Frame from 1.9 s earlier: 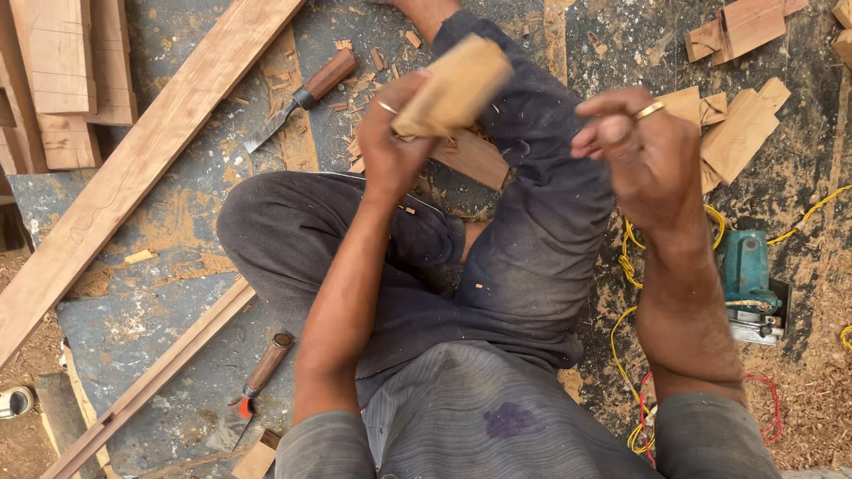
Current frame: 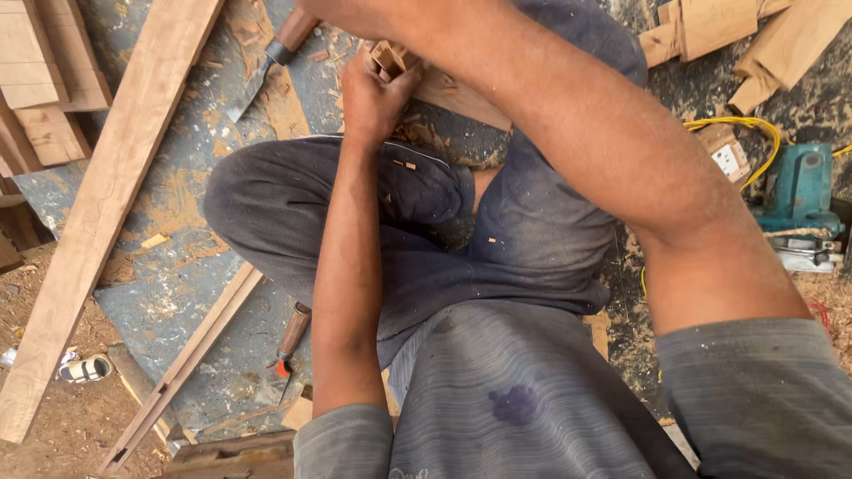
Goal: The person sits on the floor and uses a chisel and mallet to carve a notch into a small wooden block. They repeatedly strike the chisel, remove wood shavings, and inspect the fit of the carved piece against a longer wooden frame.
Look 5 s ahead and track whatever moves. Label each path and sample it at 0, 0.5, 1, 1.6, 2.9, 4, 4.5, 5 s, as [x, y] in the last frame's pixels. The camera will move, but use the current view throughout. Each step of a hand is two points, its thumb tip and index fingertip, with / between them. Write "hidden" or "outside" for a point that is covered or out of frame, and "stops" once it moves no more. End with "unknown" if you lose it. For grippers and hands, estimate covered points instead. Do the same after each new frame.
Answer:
small wooden block with tenons: [390, 59] [400, 82] [453, 78] [486, 70] [469, 79] [473, 59] [437, 82] outside
long grooved wooden frame rail with mortises: [236, 293] [236, 293] [262, 294] [249, 294] [251, 300] [250, 309] stops
left hand: [419, 78]/[410, 67] [427, 77]/[409, 64] [412, 80]/[408, 67] [437, 101]/[410, 49] [448, 96]/[425, 55] [461, 107]/[441, 53] [472, 98]/[447, 45] [278, 47]/outside

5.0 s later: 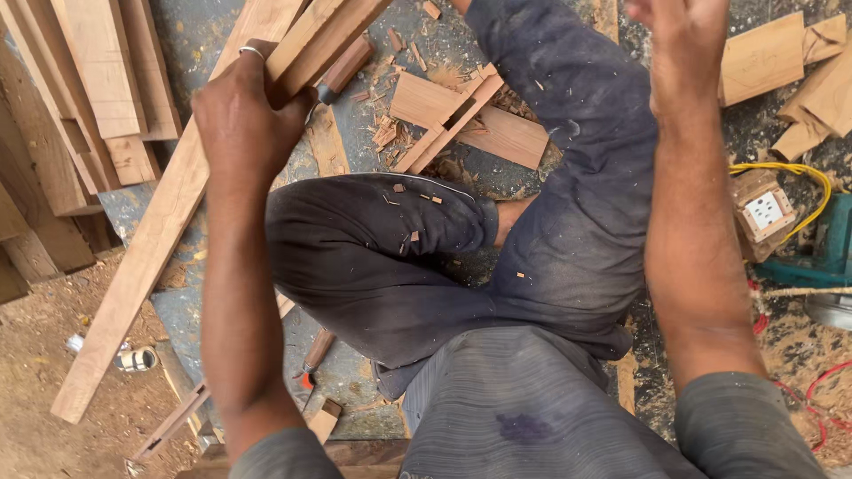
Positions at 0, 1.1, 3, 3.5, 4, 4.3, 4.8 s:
small wooden block with tenons: [319, 40] [289, 209] stops
wide chisel with red neck: [310, 369] [310, 369] [291, 345] [303, 385] [228, 393] [511, 146] [650, 157]
left hand: [315, 92]/[273, 50] [276, 279]/[251, 255] [294, 364]/[279, 349] [321, 382]/[316, 376] [239, 445]/[245, 403] [552, 184]/[559, 134] [645, 198]/[688, 103]

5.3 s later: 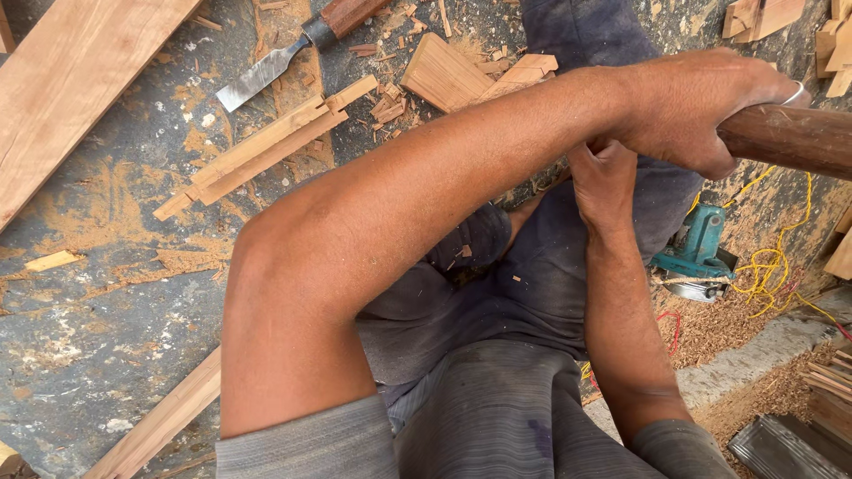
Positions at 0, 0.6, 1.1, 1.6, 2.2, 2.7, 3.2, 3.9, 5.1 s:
wide chisel with red neck: [739, 130] [718, 145] [705, 115] [691, 114] [687, 135] [602, 98] hidden hidden [666, 69]
left hand: [719, 163]/[798, 100] [698, 169]/[763, 127] [694, 149]/[774, 94] [677, 140]/[738, 99] [666, 159]/[728, 129] [620, 151]/[622, 114] [563, 36]/outside [593, 32]/[584, 2] [692, 87]/[660, 67]

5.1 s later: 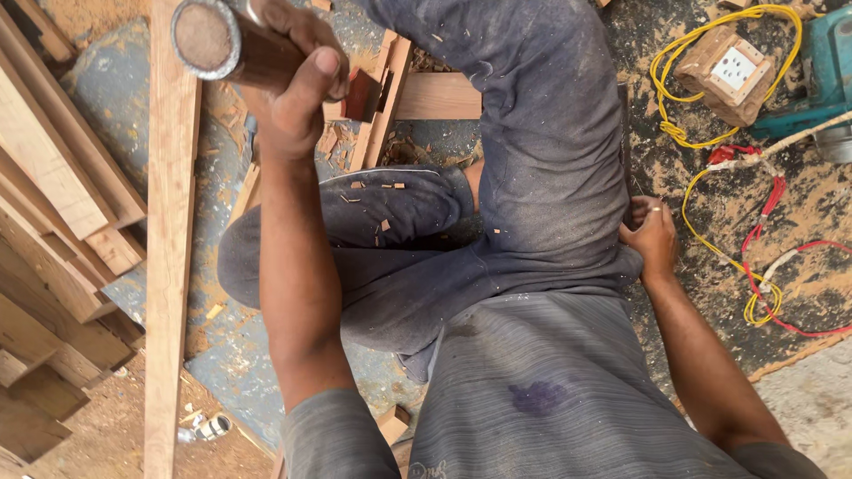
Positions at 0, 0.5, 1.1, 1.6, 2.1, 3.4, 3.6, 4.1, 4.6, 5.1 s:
wide chisel with red neck: [286, 69] [326, 63] [363, 50] [401, 23] [390, 40] [346, 28] [345, 35] [328, 45] [319, 53] [419, 52]
dark metal striking rod: [623, 166] [643, 180] [620, 142] [793, 37] [503, 28] [528, 18] [758, 30] [598, 20] [460, 28] [415, 29]
left hand: [331, 54]/[312, 58] [379, 50]/[369, 64] [424, 46]/[403, 47] [448, 26]/outside [449, 42]/[433, 22] [403, 28]/[381, 33] [401, 27]/[383, 32] [379, 36]/[360, 37] [370, 41]/[356, 38] [443, 53]/[429, 23]
right hand: [618, 223]/[636, 199] [645, 199]/[633, 207] [639, 210]/[610, 209] [728, 103]/[682, 70] [603, 97]/[646, 76] [599, 90]/[603, 105] [692, 105]/[620, 93] [560, 87]/[549, 86] [524, 105]/[536, 95] [536, 105]/[540, 124]

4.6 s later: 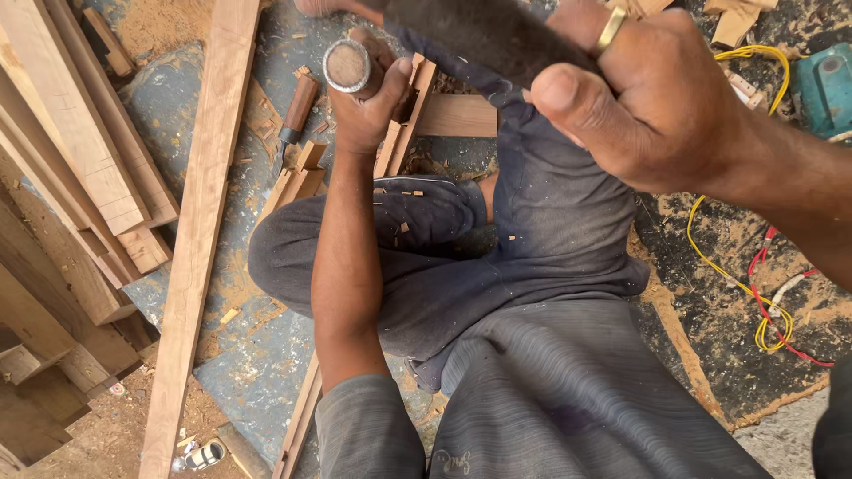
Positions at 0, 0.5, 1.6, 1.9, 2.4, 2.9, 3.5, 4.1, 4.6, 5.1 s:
wide chisel with red neck: [363, 77] [449, 76] [384, 93] [382, 102] [371, 94] [347, 52] [300, 72] [361, 94] [384, 75] [336, 110]
dark metal striking rod: [486, 37] [449, 42] [497, 64] [400, 65] [408, 77] [367, 107] [601, 67] [489, 73] [388, 86] [428, 108]
left hand: [408, 69]/[395, 66] [470, 78]/[459, 53] [422, 89]/[414, 70] [417, 98]/[395, 69] [410, 85]/[398, 76] [396, 73]/[377, 51] [216, 66]/[227, 68] [403, 89]/[394, 67] [427, 81]/[404, 85] [386, 102]/[366, 90]
right hand: [536, 95]/[548, 98] [548, 100]/[552, 127] [655, 173]/[596, 165] [551, 149]/[557, 145] [514, 135]/[538, 119] [568, 185]/[559, 160] [660, 137]/[599, 123] [637, 170]/[590, 152] [523, 153]/[532, 146] [552, 171]/[559, 176]

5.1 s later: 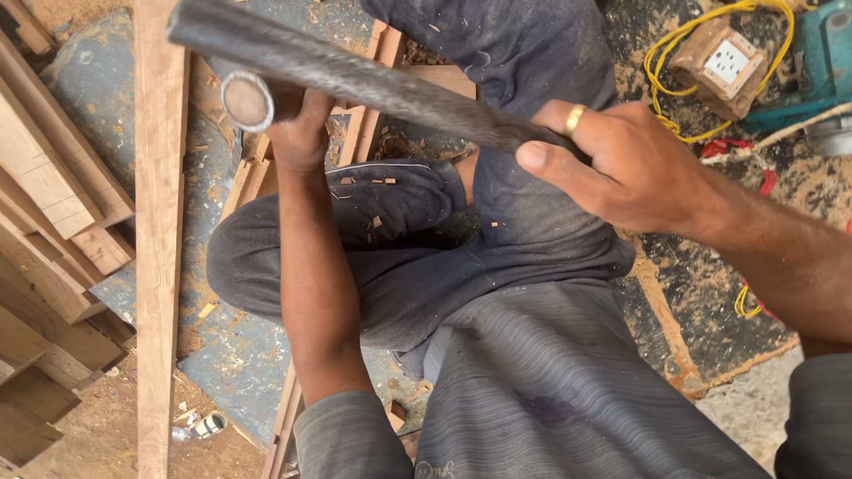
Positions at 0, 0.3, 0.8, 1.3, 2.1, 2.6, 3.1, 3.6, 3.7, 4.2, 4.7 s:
wide chisel with red neck: [276, 101] [341, 69] [193, 165] [229, 98] [238, 51] [236, 93] [234, 134] stops
narrow chisel with black collar: [242, 121] [242, 121] [242, 121] [242, 121] [247, 29] outside outside [282, 74] [296, 85] [294, 99] [322, 90]
dark metal striking rod: [386, 90] [545, 50] [572, 43] [596, 61] [595, 78] [577, 77] [585, 56] [594, 47] [592, 47] [403, 62] [392, 69]
left hand: [338, 78]/[312, 66] [389, 48]/[372, 66] [254, 112]/[229, 131] [254, 105]/[204, 85] [275, 93]/[248, 82] [254, 62]/[212, 30] [293, 18]/[269, 16] [407, 70]/[379, 74] [416, 76]/[384, 80] [403, 71]/[380, 32] [409, 81]/[388, 64]
right hand: [536, 159]/[545, 160] [605, 110]/[585, 132] [606, 125]/[604, 142] [607, 129]/[618, 145] [601, 141]/[611, 154] [597, 134]/[609, 137] [598, 118]/[607, 137] [605, 122]/[613, 139] [605, 123]/[609, 141] [503, 104]/[528, 88] [506, 104]/[529, 83]

